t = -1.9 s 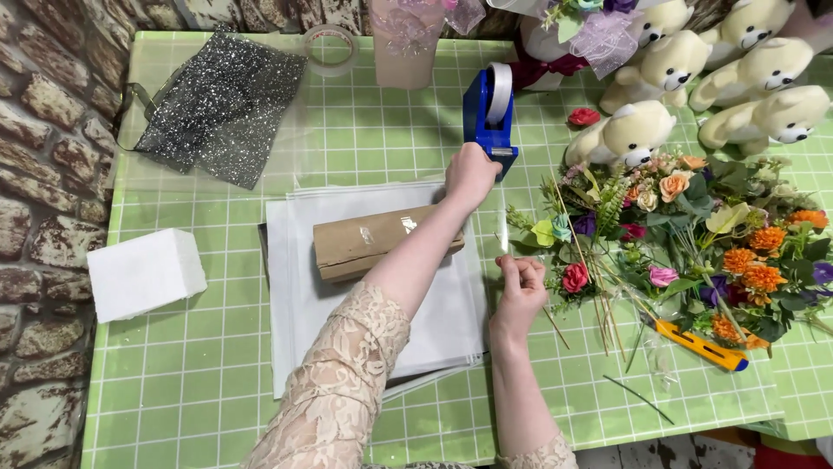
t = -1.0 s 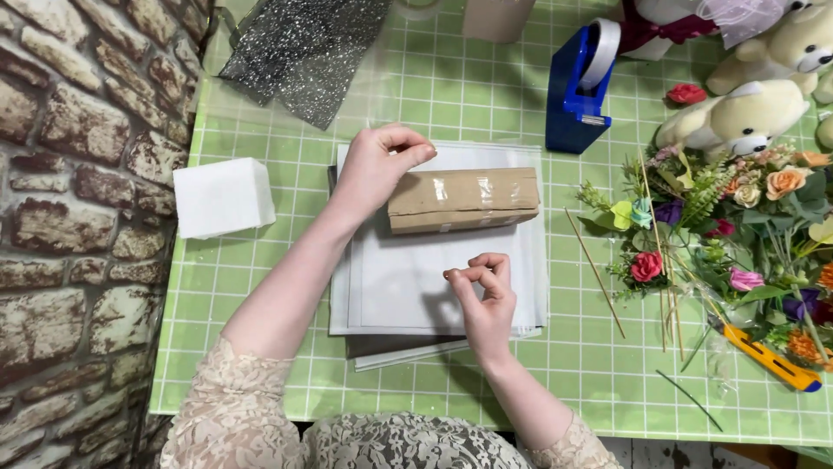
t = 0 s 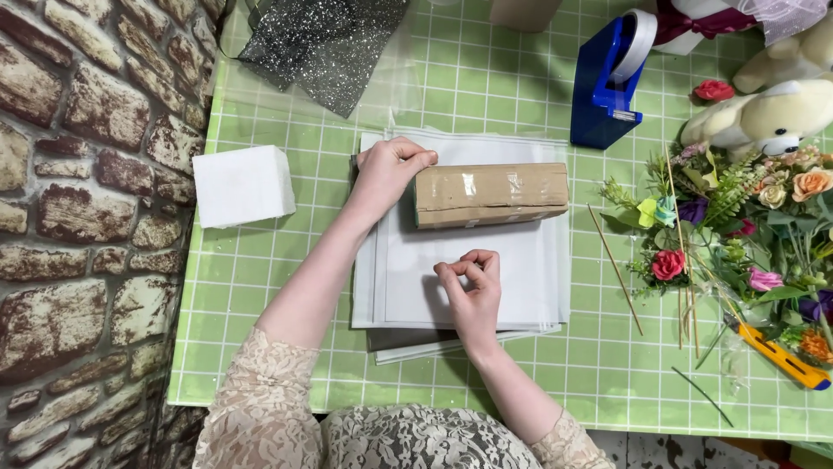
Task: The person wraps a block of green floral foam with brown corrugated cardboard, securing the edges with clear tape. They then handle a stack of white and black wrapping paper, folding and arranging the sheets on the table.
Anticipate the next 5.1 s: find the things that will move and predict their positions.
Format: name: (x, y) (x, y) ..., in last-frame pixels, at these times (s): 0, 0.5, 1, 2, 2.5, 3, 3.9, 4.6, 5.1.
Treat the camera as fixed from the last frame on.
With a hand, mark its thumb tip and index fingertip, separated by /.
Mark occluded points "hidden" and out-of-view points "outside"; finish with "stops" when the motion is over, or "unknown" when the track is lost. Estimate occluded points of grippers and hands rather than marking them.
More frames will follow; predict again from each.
cardboard-wrapped green foam block: (491, 195) (483, 185) (488, 186) (503, 173) (530, 176) (544, 203) (469, 188) (475, 190) (478, 194)
left hand: (434, 152)/(437, 160) (427, 230)/(433, 166) (434, 228)/(434, 155) (453, 188)/(434, 138) (452, 189)/(444, 142) (477, 235)/(458, 153) (434, 224)/(421, 161) (434, 227)/(422, 163) (436, 230)/(426, 165)
right hand: (439, 266)/(443, 278) (440, 267)/(443, 278) (461, 256)/(458, 267) (456, 232)/(454, 241) (464, 234)/(474, 240) (458, 255)/(479, 229) (493, 212)/(499, 186) (608, 148)/(604, 132) (617, 96)/(620, 103)

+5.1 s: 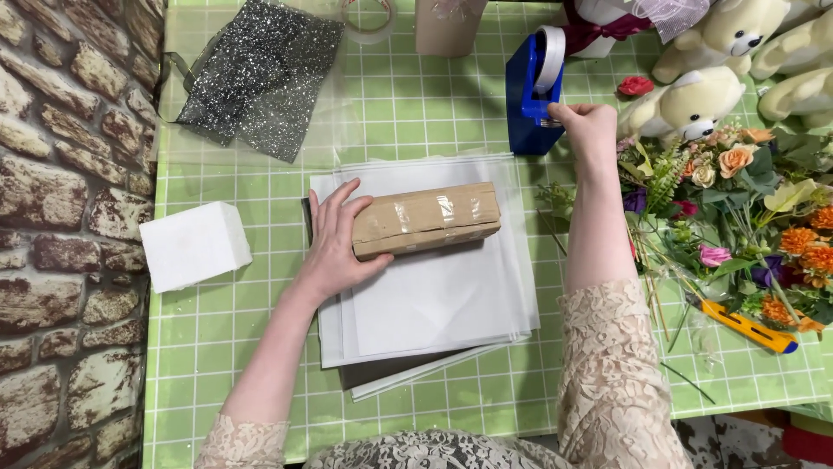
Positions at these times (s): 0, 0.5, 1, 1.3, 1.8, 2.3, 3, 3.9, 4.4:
left hand: (394, 260)/(372, 200) (393, 260)/(370, 203) (399, 259)/(368, 202) (406, 258)/(381, 201) (429, 261)/(429, 209) (431, 250)/(437, 219) (432, 248)/(442, 215) (438, 244)/(448, 222) (438, 246)/(448, 223)
right hand: (547, 107)/(552, 112) (564, 109)/(572, 114) (543, 169)/(544, 173) (540, 176)/(543, 179) (580, 161)/(582, 159) (473, 233)/(473, 233) (458, 245)/(458, 245) (460, 251)/(459, 251) (457, 243)/(456, 248)

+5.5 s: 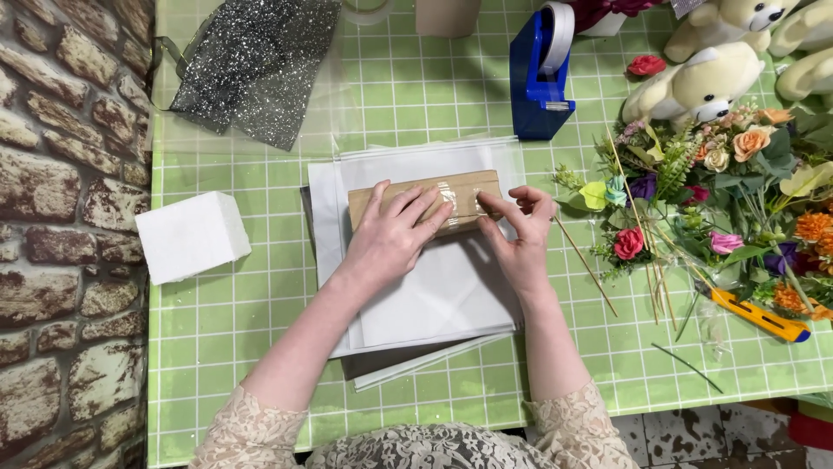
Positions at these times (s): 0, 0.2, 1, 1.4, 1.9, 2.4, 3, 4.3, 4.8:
left hand: (435, 234)/(446, 210) (434, 235)/(445, 211) (434, 234)/(446, 209) (432, 234)/(446, 208) (433, 234)/(447, 207) (453, 234)/(450, 207) (451, 230)/(462, 198) (455, 226)/(475, 195) (455, 226)/(474, 196)
right hand: (480, 215)/(484, 195) (479, 217)/(485, 192) (556, 80)/(567, 86) (568, 124)/(574, 130) (545, 143)/(545, 145) (575, 150)/(577, 153) (487, 212)/(487, 214) (484, 229)/(488, 221) (482, 227)/(498, 221)

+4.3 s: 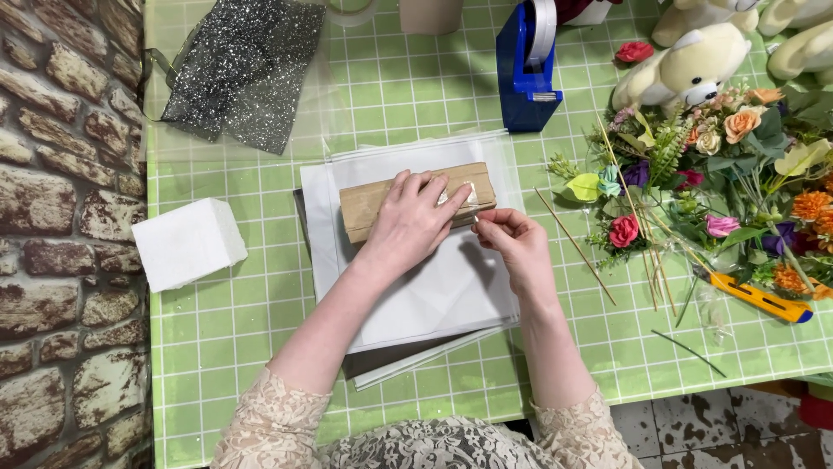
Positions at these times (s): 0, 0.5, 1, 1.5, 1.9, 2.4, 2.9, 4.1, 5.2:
cardboard-wrapped green foam block: (418, 201) (418, 201) (419, 201) (418, 202) (442, 175) (467, 145) (510, 127) (398, 154) (420, 156)
translucent white wrapping sheet: (445, 250) (445, 250) (445, 250) (445, 250) (445, 250) (406, 218) (444, 128) stops
left hand: (447, 222)/(465, 191) (447, 223)/(464, 192) (447, 223)/(464, 193) (447, 224)/(466, 193) (437, 214)/(412, 154) (395, 191)/(366, 137) (425, 202)/(376, 132) (404, 206)/(400, 169) (432, 219)/(383, 149)
right hand: (476, 224)/(480, 216) (474, 222)/(490, 215) (473, 217)/(503, 202) (465, 224)/(472, 180) (496, 202)/(506, 169) (533, 184)/(547, 155) (514, 184)/(520, 155) (430, 220)/(449, 178) (425, 219)/(472, 167)

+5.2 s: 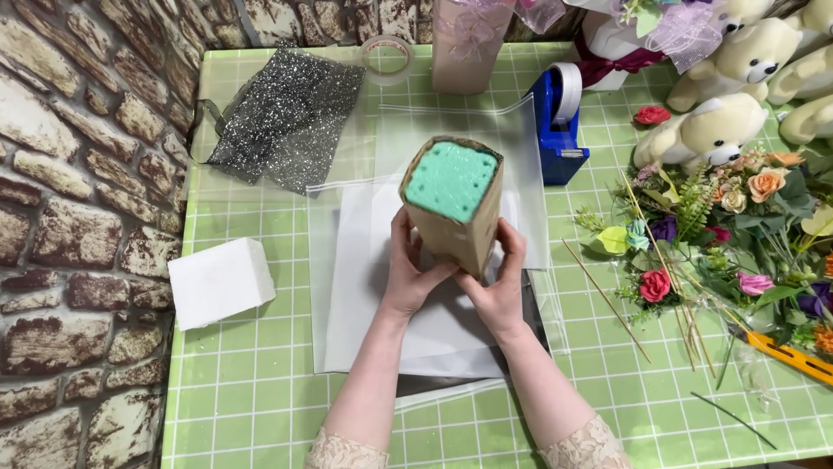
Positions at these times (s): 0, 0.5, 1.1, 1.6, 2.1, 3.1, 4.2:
cardboard-wrapped green foam block: (453, 206) (429, 214) (429, 215) (437, 212) (460, 215) (458, 220) (471, 223)
left hand: (464, 268)/(417, 199) (424, 255)/(417, 213) (424, 260)/(420, 221) (461, 271)/(408, 214) (461, 269)/(414, 194) (437, 250)/(418, 196) (448, 280)/(437, 202)
right hand: (455, 268)/(504, 219) (450, 278)/(481, 226) (451, 278)/(481, 229) (437, 277)/(497, 228) (458, 267)/(493, 235) (467, 269)/(495, 221) (491, 273)/(504, 225)

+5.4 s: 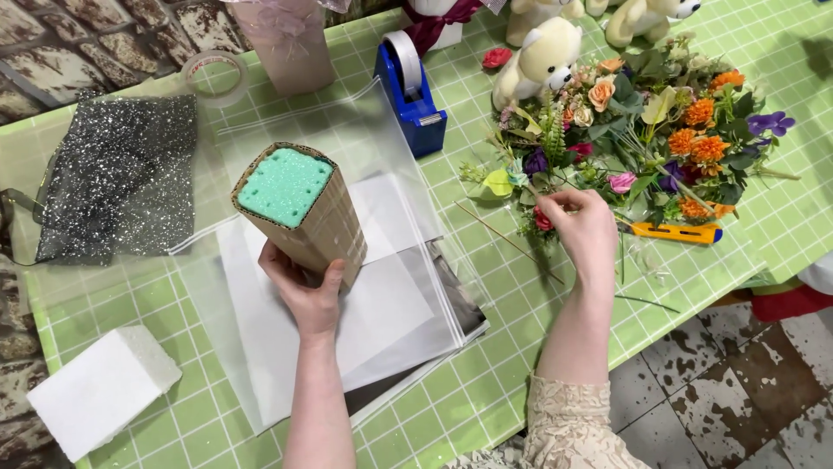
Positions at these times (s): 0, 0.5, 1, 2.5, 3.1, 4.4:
cardboard-wrapped green foam block: (302, 216) (303, 216) (303, 213) (303, 218) (303, 216) (328, 220)
purple artificial rose with stem: (535, 162) (537, 161) (598, 122) (653, 69) (669, 48) (553, 65)
left hand: (355, 254)/(282, 228) (354, 255)/(282, 230) (352, 255)/(283, 231) (340, 264)/(285, 237) (340, 264)/(283, 237) (329, 281)/(269, 218)
right hand: (537, 203)/(543, 205) (566, 194)/(576, 190) (605, 169)/(608, 169) (624, 127)/(625, 131) (631, 130)/(625, 117) (445, 168)/(450, 146)

